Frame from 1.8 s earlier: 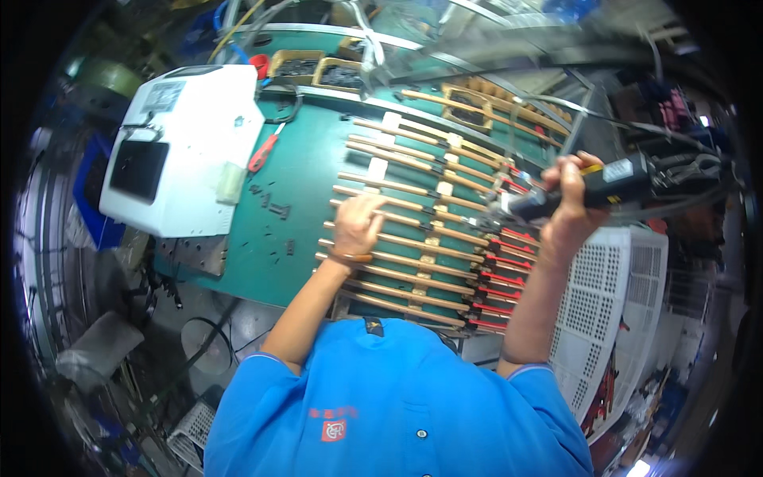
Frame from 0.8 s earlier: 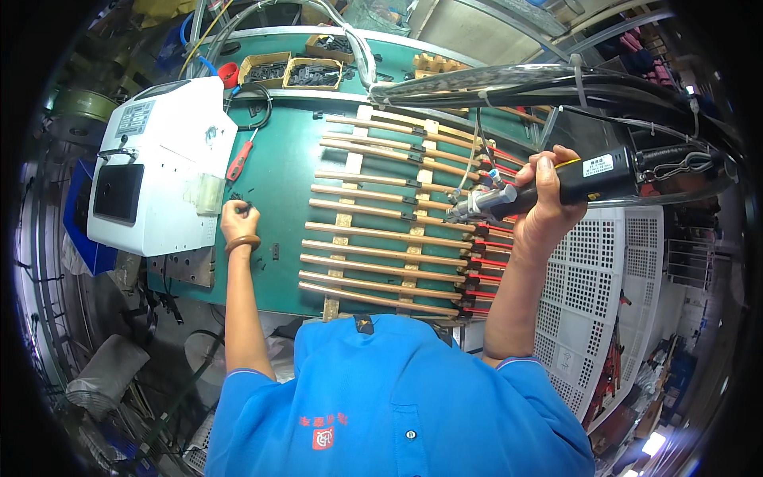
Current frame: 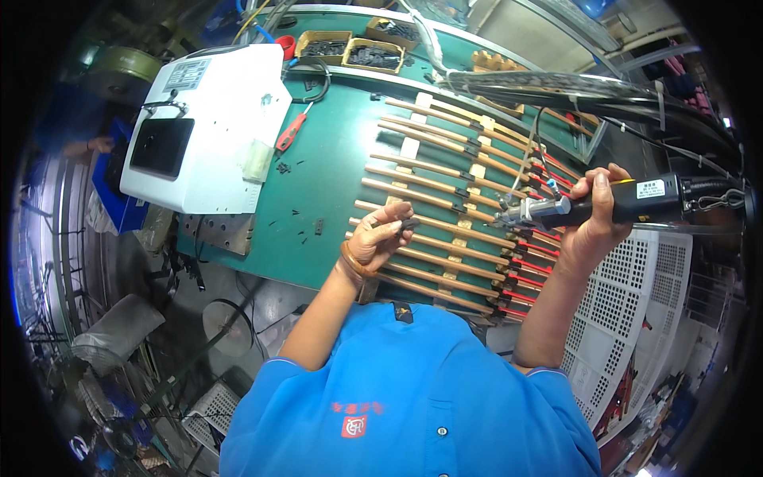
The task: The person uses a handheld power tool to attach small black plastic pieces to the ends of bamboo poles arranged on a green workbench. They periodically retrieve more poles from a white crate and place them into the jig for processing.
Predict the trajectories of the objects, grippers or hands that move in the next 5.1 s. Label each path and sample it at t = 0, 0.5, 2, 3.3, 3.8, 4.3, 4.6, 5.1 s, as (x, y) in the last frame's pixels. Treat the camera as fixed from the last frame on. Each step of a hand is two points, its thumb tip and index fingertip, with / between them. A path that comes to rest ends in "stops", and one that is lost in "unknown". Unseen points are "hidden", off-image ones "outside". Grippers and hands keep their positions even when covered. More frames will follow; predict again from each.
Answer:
black power screwdriver: (614, 204) (595, 215) (596, 206) (550, 220) (536, 226) (518, 233) (529, 221) (560, 213)
small black plastic clip: (410, 223) (431, 223) (465, 225) (461, 225) (459, 225) (459, 227) stops
left hand: (395, 225)/(406, 206) (420, 229)/(424, 212) (446, 228)/(446, 217) (445, 232)/(442, 225) (446, 231)/(441, 223) (443, 224)/(439, 218) (442, 220)/(439, 216) (444, 228)/(446, 212)
right hand: (598, 177)/(610, 165) (583, 189)/(597, 176) (572, 185)/(586, 172) (514, 197)/(540, 188) (508, 201)/(524, 206) (494, 210)/(526, 203) (501, 200)/(514, 193) (545, 189)/(560, 181)

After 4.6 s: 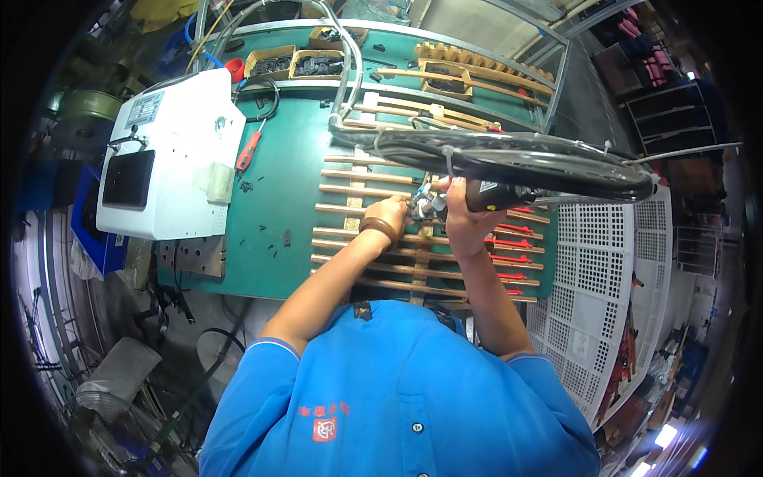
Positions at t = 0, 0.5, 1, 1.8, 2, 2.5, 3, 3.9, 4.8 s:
black power screwdriver: (483, 194) (511, 179) (565, 202) (542, 202) (527, 213) (518, 209) (501, 215) (482, 233) (475, 238)
small black plastic clip: hidden hidden (391, 241) (405, 238) (411, 239) (409, 239) (411, 240) hidden hidden
left hand: (406, 213)/(402, 209) (409, 221)/(408, 204) (392, 243)/(400, 225) (401, 244)/(400, 235) stops
right hand: (452, 179)/(463, 169) (491, 158)/(505, 147) (546, 178)/(559, 161) (515, 188)/(531, 170) (498, 195)/(516, 180) (485, 193)/(510, 177) (469, 200)/(494, 185) (441, 220)/(453, 205) (439, 220)/(441, 217)

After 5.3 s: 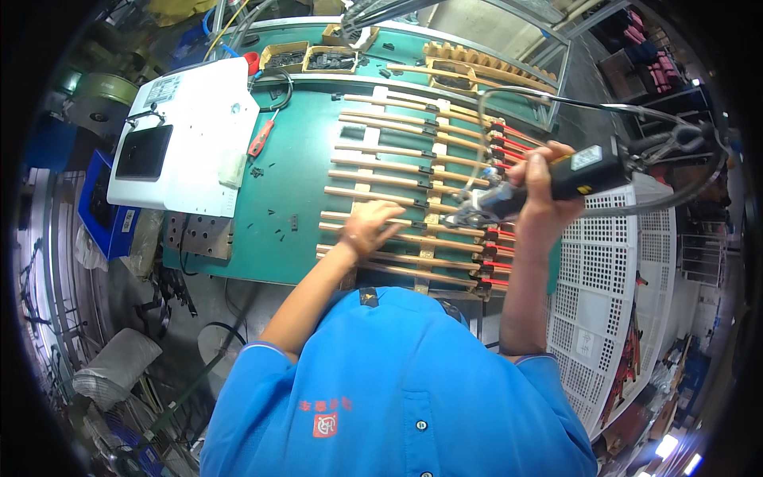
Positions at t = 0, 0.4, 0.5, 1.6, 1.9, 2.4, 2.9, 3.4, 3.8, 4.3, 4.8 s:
black power screwdriver: (558, 181) (561, 189) (562, 190) (541, 215) (540, 212) (540, 206) (542, 206) (540, 210) (554, 220) (528, 219) (516, 215)
small black plastic clip: (293, 222) (293, 217) (293, 216) (414, 237) (414, 237) hidden hidden hidden (409, 244) stops
left hand: (393, 223)/(395, 209) (295, 222)/(283, 216) (299, 222)/(287, 215) (414, 236)/(415, 224) (419, 243)/(420, 234) (417, 244)/(416, 242) (418, 244)/(420, 243) (412, 241)/(416, 239) (404, 248)/(405, 236) (410, 245)/(412, 239) (411, 244)/(411, 239)
right hand: (531, 159)/(548, 145) (546, 165)/(559, 148) (543, 163)/(556, 147) (511, 198)/(528, 180) (506, 194)/(525, 176) (503, 190)/(521, 172) (505, 190)/(521, 174) (504, 193)/(523, 175) (521, 203)/(540, 185) (498, 201)/(519, 185) (483, 200)/(506, 184)

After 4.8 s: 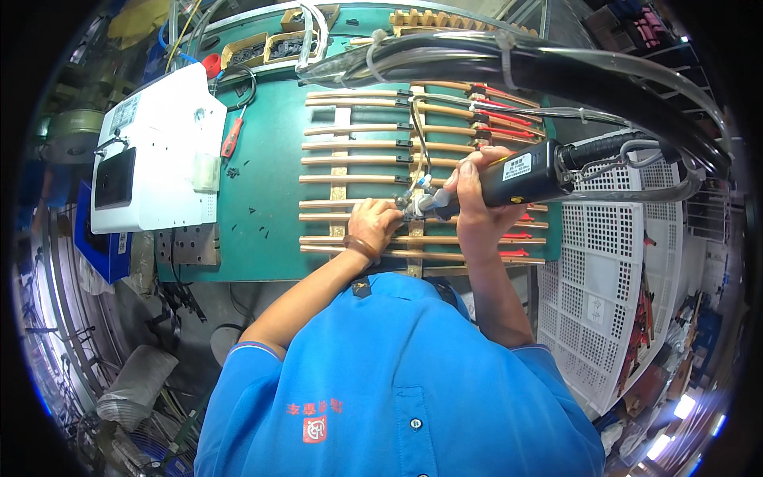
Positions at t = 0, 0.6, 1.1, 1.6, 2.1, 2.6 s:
black power screwdriver: (501, 181) (477, 193) (463, 214) (528, 156) (571, 111) (585, 94)
left hand: (399, 222)/(398, 217) (399, 224)/(395, 218) (399, 221)/(397, 212) (391, 223)/(394, 214) (391, 229)/(393, 219) (321, 55)/(320, 50)
right hand: (461, 169)/(485, 148) (443, 181)/(459, 167) (430, 192)/(449, 177) (499, 130)/(517, 105) (551, 90)/(563, 75) (549, 79)/(561, 62)

